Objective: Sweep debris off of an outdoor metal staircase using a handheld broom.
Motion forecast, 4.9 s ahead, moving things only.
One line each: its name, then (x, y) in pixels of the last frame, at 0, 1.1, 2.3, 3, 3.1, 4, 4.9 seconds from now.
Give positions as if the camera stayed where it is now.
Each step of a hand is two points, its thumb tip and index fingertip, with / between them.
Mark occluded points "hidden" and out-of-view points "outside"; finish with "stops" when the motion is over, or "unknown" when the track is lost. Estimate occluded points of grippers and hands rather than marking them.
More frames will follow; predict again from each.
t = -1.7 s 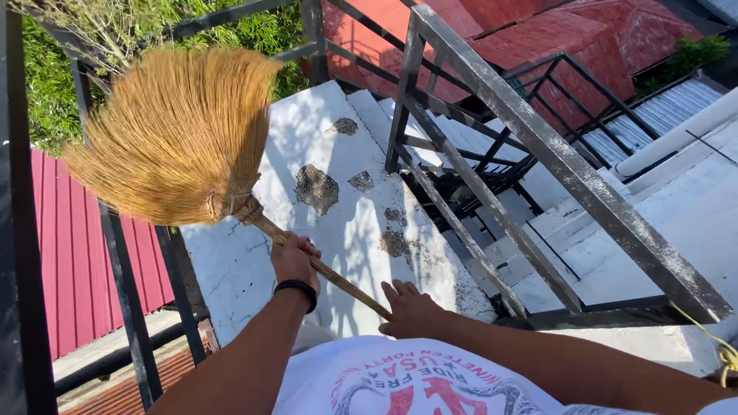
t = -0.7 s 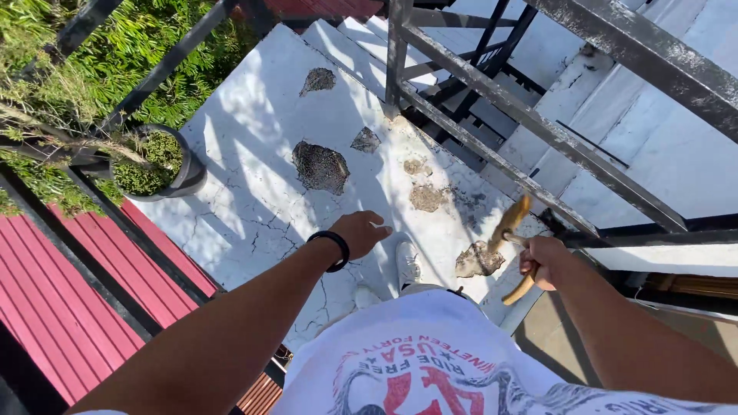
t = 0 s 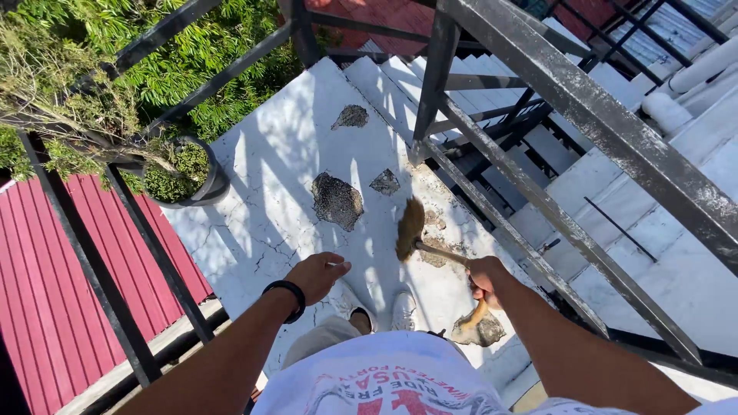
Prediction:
straw broom with curved wooden handle: (420, 244) (301, 171) (263, 160) (352, 117) (344, 125) (306, 81) (305, 139)
left hand: (347, 265)/(337, 263) (253, 152)/(248, 138) (242, 95)/(247, 89) (220, 127)/(219, 135) (215, 122)/(213, 132) (226, 125)/(221, 147) (197, 200)/(198, 215)
right hand: (467, 266)/(472, 274) (333, 168)/(336, 174) (276, 111)/(287, 124) (344, 123)/(347, 131) (332, 134)/(336, 143) (297, 98)/(311, 104) (299, 153)/(305, 157)

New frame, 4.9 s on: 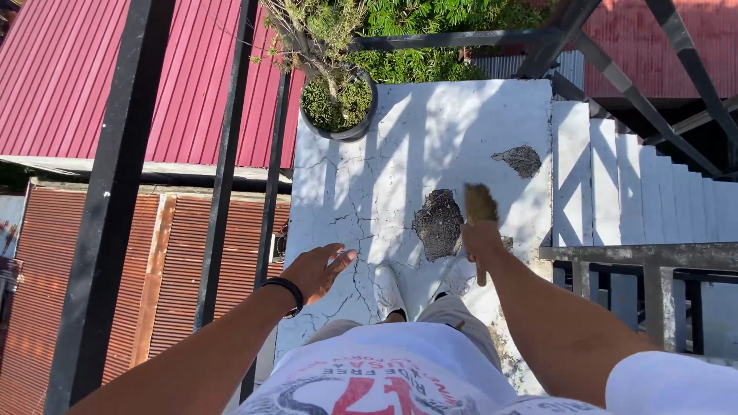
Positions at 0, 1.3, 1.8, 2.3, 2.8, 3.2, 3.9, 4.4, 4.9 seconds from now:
straw broom with curved wooden handle: (482, 221) (350, 202) (349, 215) (353, 106) (366, 110) (426, 61) (730, 24) outside outside
left hand: (354, 255)/(340, 248) (299, 218)/(303, 221) (281, 200)/(288, 215) (309, 145)/(315, 169) (324, 119)/(324, 148) (374, 65)/(370, 91) (660, 14)/(625, 27) outside outside
right hand: (464, 227)/(467, 238) (373, 211)/(389, 225) (368, 177)/(378, 176) (380, 105)/(393, 104) (389, 77)/(401, 81) (526, 45)/(524, 71) outside outside outside

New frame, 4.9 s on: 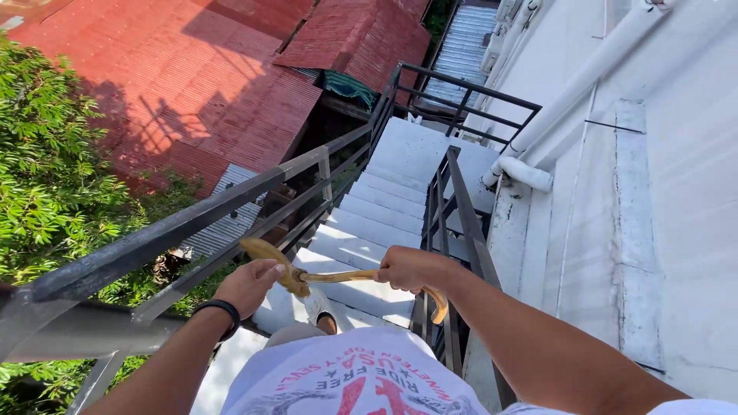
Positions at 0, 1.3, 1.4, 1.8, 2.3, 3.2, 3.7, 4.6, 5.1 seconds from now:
straw broom with curved wooden handle: (303, 277) (283, 239) (284, 244) (265, 259) (274, 300) (316, 266) (357, 275) (320, 265) (345, 279)
left hand: (281, 269)/(274, 266) (254, 285)/(253, 294) (263, 280)/(260, 290) (299, 294)/(299, 303) (330, 284)/(331, 293) (373, 267)/(373, 278) (381, 250)/(384, 261) (360, 239)/(361, 249) (389, 246)/(389, 255)
right hand: (375, 277)/(387, 287) (295, 203)/(299, 198) (299, 202)/(302, 198) (280, 202)/(285, 194) (293, 231)/(290, 226) (327, 220)/(316, 230) (347, 229)/(342, 242) (320, 219)/(315, 227) (339, 231)/(331, 247)

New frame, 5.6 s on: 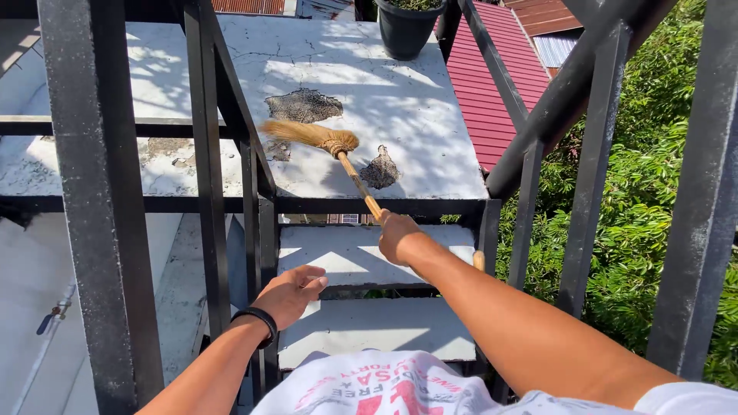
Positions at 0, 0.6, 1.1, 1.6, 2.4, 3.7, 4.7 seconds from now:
straw broom with curved wooden handle: (343, 156) (378, 186) (409, 211) (447, 221) (487, 227) (516, 300) (530, 188)
left hand: (324, 280)/(321, 275) (339, 263)/(347, 256) (350, 295)/(346, 291) (348, 294)/(343, 288) (345, 286)/(342, 281) (357, 298)/(356, 297) (358, 301)/(359, 298)
right hand: (388, 238)/(384, 220) (418, 259)/(419, 258) (434, 294)/(439, 285) (462, 300)/(460, 301) (501, 299)/(501, 300) (547, 392)/(551, 382) (545, 324)/(568, 293)

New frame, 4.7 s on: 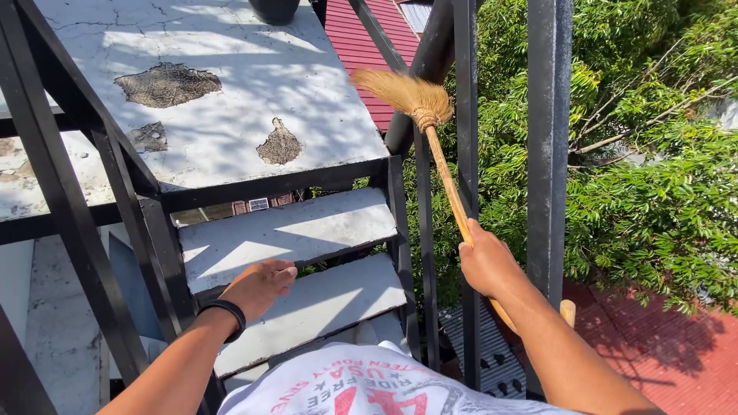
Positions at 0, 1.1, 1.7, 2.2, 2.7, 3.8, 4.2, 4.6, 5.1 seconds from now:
straw broom with curved wooden handle: (429, 127) (409, 264) (263, 278) (365, 222) (262, 277) (379, 222) (289, 243) (329, 250) (378, 243)
left hand: (293, 272)/(293, 271) (291, 281)/(289, 279) (256, 250)/(259, 251) (244, 286)/(246, 286) (227, 293)/(230, 291) (255, 270)/(256, 272) (265, 254)/(267, 256) (254, 266)/(255, 269) (296, 263)/(294, 265)
right hand: (461, 242)/(473, 212) (438, 304)/(439, 310) (318, 305)/(320, 307) (398, 273)/(400, 268) (353, 312)/(342, 302) (406, 272)/(410, 281) (358, 293)/(356, 286) (366, 307)/(363, 312) (417, 315)/(420, 314)

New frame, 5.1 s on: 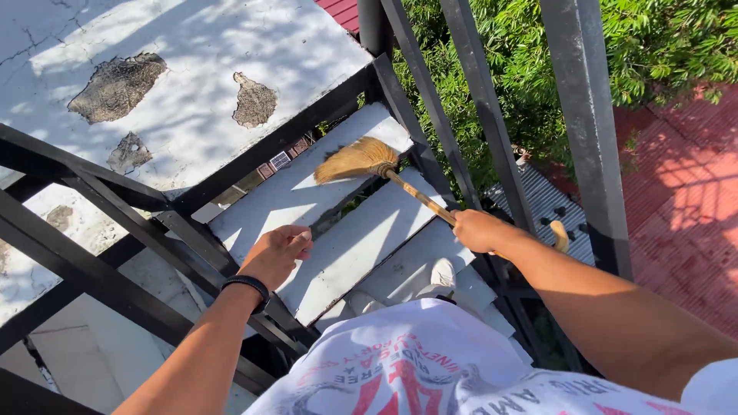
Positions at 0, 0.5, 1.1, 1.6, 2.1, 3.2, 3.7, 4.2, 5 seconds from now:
straw broom with curved wooden handle: (389, 173) (399, 181) (442, 185) (475, 207) (442, 193) (326, 295) (329, 311) (320, 324) (314, 269)
left hand: (307, 235)/(308, 235) (334, 236)/(335, 236) (396, 279)/(390, 274) (443, 293)/(433, 285) (416, 346)/(407, 335) (370, 399)/(361, 382) (384, 386)/(375, 369) (376, 352)/(368, 331) (421, 339)/(410, 325)
right hand: (453, 231)/(457, 227) (456, 248)/(456, 225) (495, 235)/(485, 223) (515, 247)/(512, 247) (487, 225)/(485, 227) (384, 309)/(387, 307) (376, 325)/(380, 325) (373, 319)/(379, 317) (395, 274)/(380, 263)

